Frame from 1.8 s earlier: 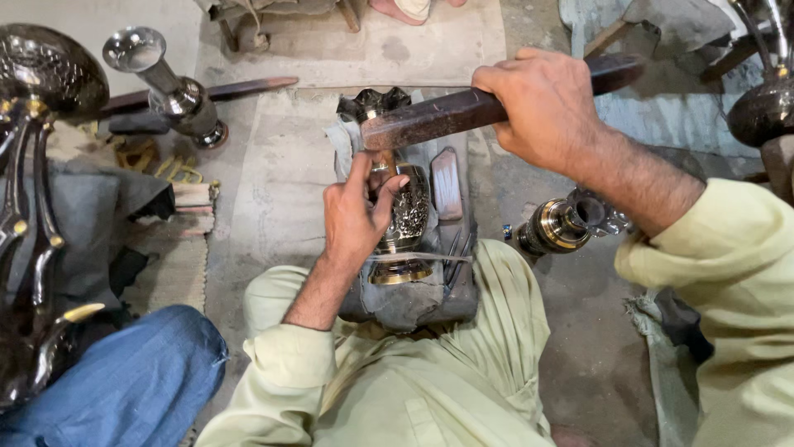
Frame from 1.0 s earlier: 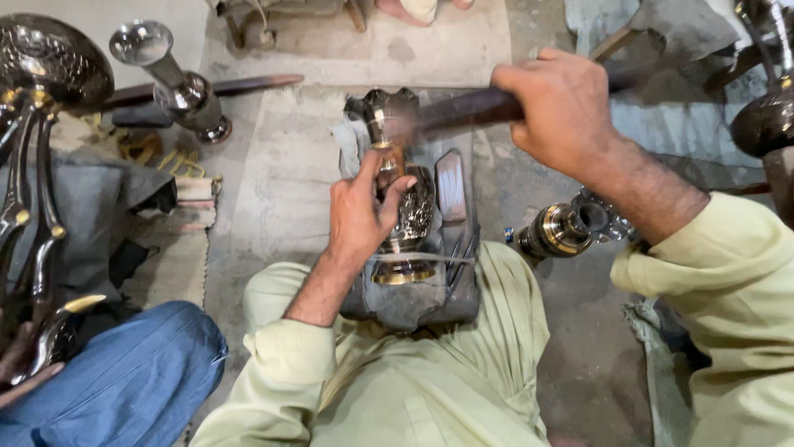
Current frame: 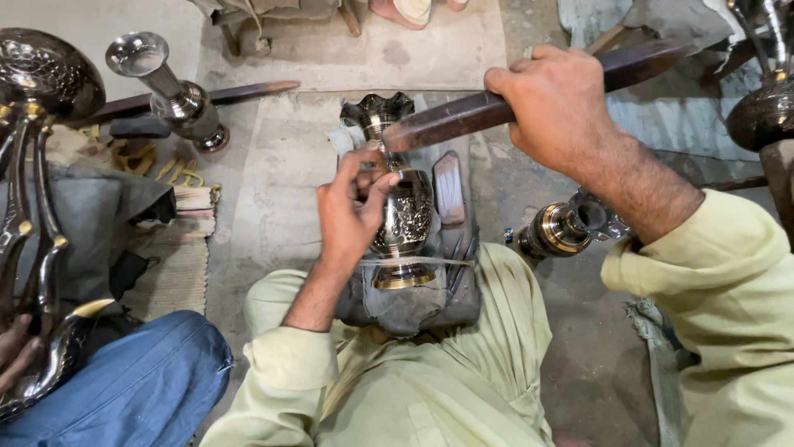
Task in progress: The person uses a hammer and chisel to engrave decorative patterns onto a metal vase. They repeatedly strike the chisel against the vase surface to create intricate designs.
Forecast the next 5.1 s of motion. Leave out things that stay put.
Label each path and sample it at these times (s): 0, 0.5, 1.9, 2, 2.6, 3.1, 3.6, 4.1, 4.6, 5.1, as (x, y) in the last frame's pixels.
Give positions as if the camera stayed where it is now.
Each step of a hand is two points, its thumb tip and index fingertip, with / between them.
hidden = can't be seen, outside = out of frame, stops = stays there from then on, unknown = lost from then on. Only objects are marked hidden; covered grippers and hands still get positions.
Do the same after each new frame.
dark wooden mallet stick: (533, 96) (500, 108) (515, 116) (531, 133) (518, 108) (517, 141) (535, 130) (533, 151) (549, 130) (542, 168)
small wooden-handled chisel: (380, 166) (400, 172) (406, 179) (408, 175) (401, 167) (364, 143) (420, 171) (421, 172) stops
left hand: (394, 171)/(379, 148) (408, 193)/(395, 160) (407, 194)/(402, 160) (410, 197)/(401, 165) (406, 190)/(395, 155) (382, 162)/(369, 138) (422, 193)/(413, 163) (422, 192)/(414, 162) (418, 193)/(417, 165) (420, 196)/(423, 166)
right hand: (523, 117)/(508, 95) (501, 125)/(505, 107) (505, 142)/(524, 121) (523, 148)/(521, 127) (522, 126)/(524, 102) (513, 168)/(524, 150) (513, 155)/(526, 143) (527, 160)/(530, 142) (521, 155)/(538, 141) (538, 175)/(538, 154)

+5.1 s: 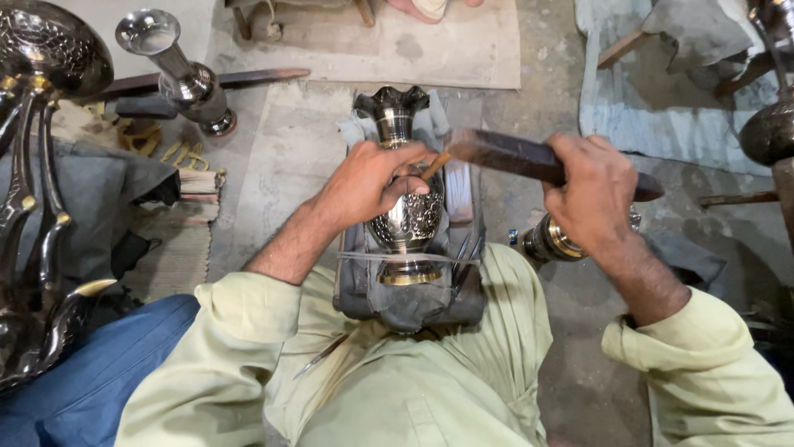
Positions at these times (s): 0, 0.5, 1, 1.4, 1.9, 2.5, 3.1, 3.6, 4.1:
dark wooden mallet stick: (552, 164) (554, 149) (555, 128) (539, 153) (538, 155) (547, 162) (540, 167) (553, 158) (529, 138)
small wooden-handled chisel: (431, 170) (428, 161) (420, 170) (422, 169) (423, 171) (422, 175) (424, 178) (422, 165) (407, 171)
left hand: (426, 189)/(430, 159) (427, 185)/(423, 154) (413, 185)/(426, 151) (412, 187)/(422, 156) (405, 188)/(425, 156) (391, 193)/(421, 168) (397, 188)/(426, 163) (412, 183)/(422, 152) (404, 193)/(407, 157)
right hand: (547, 172)/(548, 150) (551, 160)/(547, 136) (527, 154)/(543, 142) (537, 167)/(536, 139) (531, 164)/(533, 145) (541, 168)/(536, 143) (541, 179)/(542, 150) (547, 177)/(542, 146) (528, 150)/(524, 130)

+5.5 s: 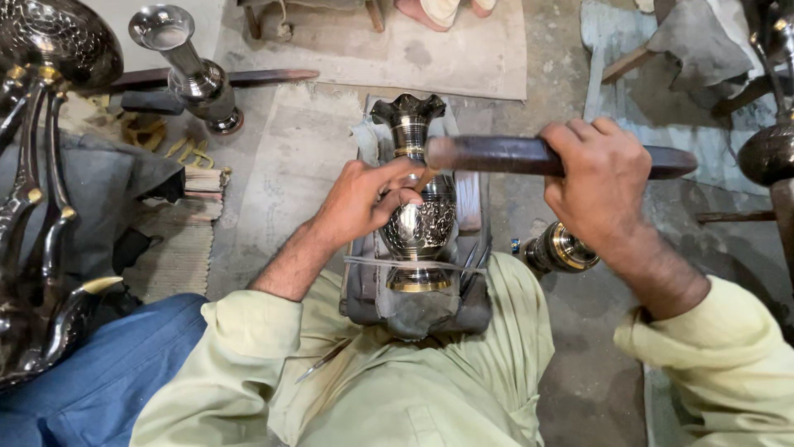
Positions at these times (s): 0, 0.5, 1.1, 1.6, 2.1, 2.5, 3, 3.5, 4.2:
dark wooden mallet stick: (561, 158) (558, 154) (540, 158) (500, 100) (501, 108) (507, 110) (506, 94) (534, 117) (502, 101)
small wooden-handled chisel: (424, 180) (423, 178) (390, 165) (388, 174) (389, 175) (393, 179) (396, 178) (400, 172) (395, 170)
left hand: (411, 201)/(424, 172) (405, 194)/(424, 158) (401, 185)/(394, 159) (397, 194)/(386, 170) (390, 194)/(387, 166) (395, 194)/(392, 166) (402, 193)/(396, 164) (394, 193)/(393, 163) (397, 190)/(391, 161)
right hand: (551, 162)/(544, 141) (553, 165)/(549, 140) (528, 179)/(531, 151) (482, 121)/(496, 97) (503, 128)/(483, 95) (501, 126)/(491, 98) (496, 120)/(509, 94) (534, 137)/(518, 107) (510, 122)/(501, 86)

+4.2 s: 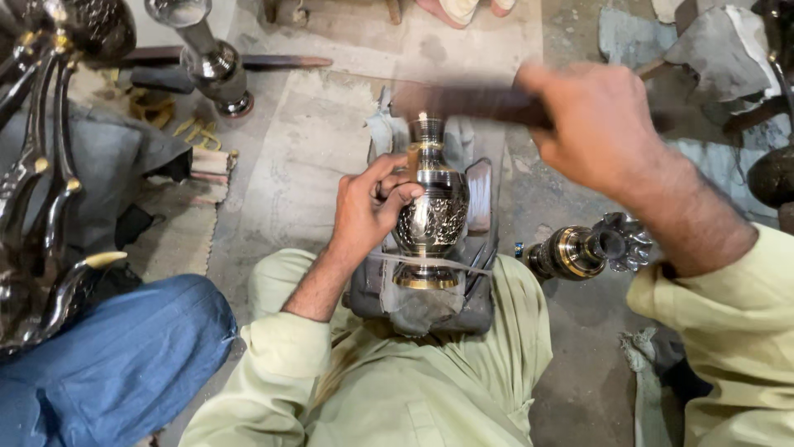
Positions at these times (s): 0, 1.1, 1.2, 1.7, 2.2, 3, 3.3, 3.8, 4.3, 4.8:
dark wooden mallet stick: (527, 107) (487, 258) (484, 254) (485, 280) (506, 307) (547, 191) (556, 162) (559, 159) (565, 131) (564, 160)
small wooden-handled chisel: (412, 169) (485, 264) (492, 267) (435, 262) (390, 199) (451, 178) stops
left hand: (412, 189)/(408, 160) (482, 284)/(485, 255) (488, 285)/(493, 257) (452, 268)/(448, 245) (403, 220)/(393, 187) (453, 202)/(449, 166) (449, 200)/(445, 168) (452, 200)/(444, 168) (454, 199)/(449, 164) (451, 202)/(445, 170)
right hand: (533, 129)/(528, 92) (466, 280)/(475, 263) (471, 280)/(473, 260) (453, 296)/(459, 286) (488, 299)/(483, 291) (529, 199)/(546, 189) (556, 168)/(561, 159) (555, 169)/(557, 155) (542, 154)/(560, 146) (560, 164)/(560, 143)

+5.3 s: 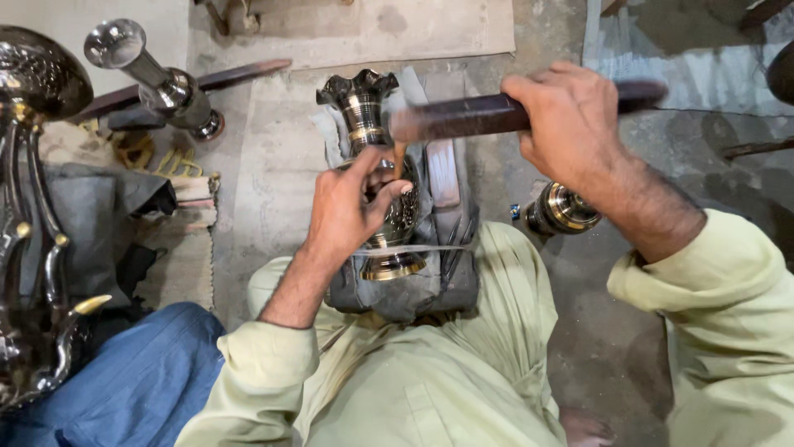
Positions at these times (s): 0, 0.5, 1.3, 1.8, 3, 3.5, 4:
dark wooden mallet stick: (527, 110) (516, 139) (519, 126) (529, 138) (538, 162) (508, 190) (525, 182)
small wooden-handled chisel: (398, 163) (415, 169) (415, 168) (419, 167) (393, 157) (439, 176) (441, 174)
left hand: (402, 189)/(386, 159) (420, 191)/(406, 157) (418, 189)/(405, 161) (418, 189)/(407, 159) (406, 178)/(396, 144) (433, 199)/(437, 161) (434, 195)/(435, 166)
right hand: (527, 125)/(513, 100) (511, 154)/(513, 133) (510, 138)/(521, 117) (523, 146)/(518, 121) (534, 176)/(521, 145) (497, 209)/(509, 188) (520, 195)/(528, 172)

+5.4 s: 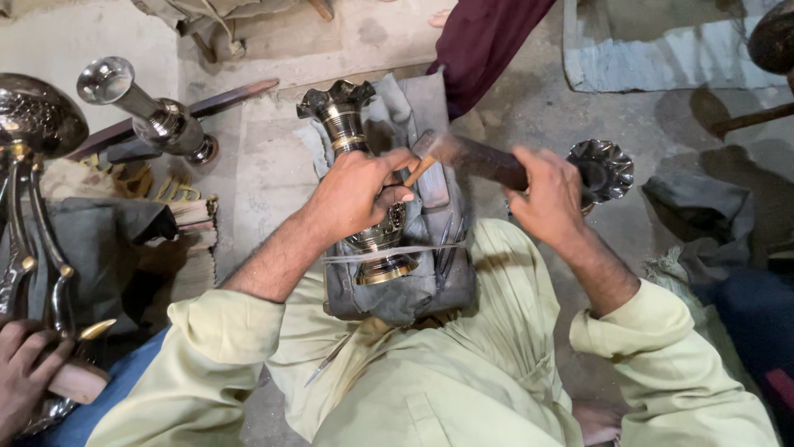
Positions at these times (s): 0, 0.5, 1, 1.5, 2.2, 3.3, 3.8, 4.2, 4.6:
dark wooden mallet stick: (509, 170) (515, 163) (452, 253) (419, 283) (498, 223) (505, 199) (515, 187) stops
small wooden-handled chisel: (416, 174) (418, 175) (353, 208) (357, 229) (401, 179) (416, 184) stops
left hand: (413, 193)/(412, 163) (407, 200)/(411, 170) (374, 219)/(359, 200) (376, 234)/(361, 224) (399, 198)/(402, 162) (410, 204)/(416, 173) stops
right hand: (506, 185)/(511, 149) (507, 177)/(520, 160) (433, 280)/(448, 251) (428, 291)/(422, 261) (482, 249)/(483, 227) (491, 218)/(506, 193) (507, 197)/(519, 170) (516, 200)/(516, 167) (514, 197)/(516, 168)

